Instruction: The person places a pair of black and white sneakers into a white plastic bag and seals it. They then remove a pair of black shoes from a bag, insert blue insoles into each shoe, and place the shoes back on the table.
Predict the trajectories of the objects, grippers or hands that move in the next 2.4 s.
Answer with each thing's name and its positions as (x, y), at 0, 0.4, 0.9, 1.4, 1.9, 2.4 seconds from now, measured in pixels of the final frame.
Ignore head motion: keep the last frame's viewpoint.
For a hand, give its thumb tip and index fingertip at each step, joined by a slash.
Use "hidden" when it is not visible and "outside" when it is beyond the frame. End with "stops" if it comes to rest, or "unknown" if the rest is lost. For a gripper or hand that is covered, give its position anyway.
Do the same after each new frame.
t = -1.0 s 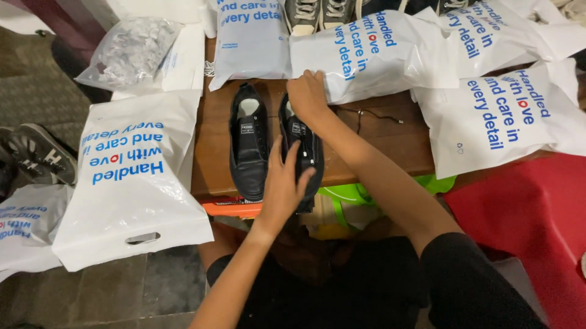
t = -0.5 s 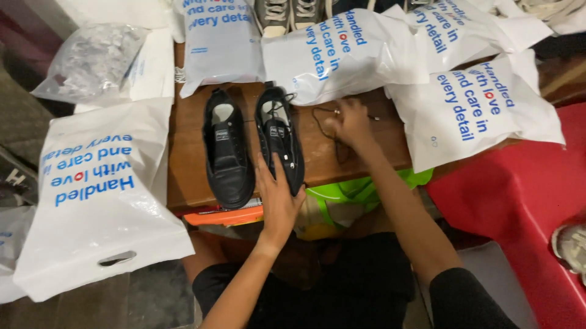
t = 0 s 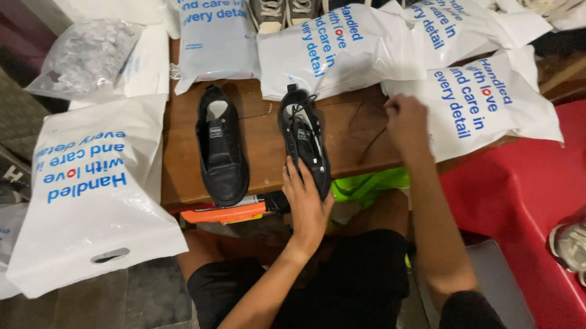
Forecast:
black shoe with laces: (305, 143) (355, 140) (362, 128) stops
black shoe without laces: (221, 147) (221, 147) (221, 147) (234, 136) (267, 149) (267, 149)
black shoelace: (380, 133) (420, 103) (417, 86) (280, 122) (268, 115) (249, 125)
left hand: (328, 191)/(298, 159) (373, 190)/(349, 154) (366, 174)/(356, 149) (263, 171)/(207, 137) (246, 103)/(265, 112) (212, 121)/(227, 119)
right hand: (387, 109)/(385, 108) (427, 100)/(423, 97) (424, 84)/(420, 79) (307, 103)/(307, 95) (280, 103)/(280, 93) (286, 96)/(284, 93)

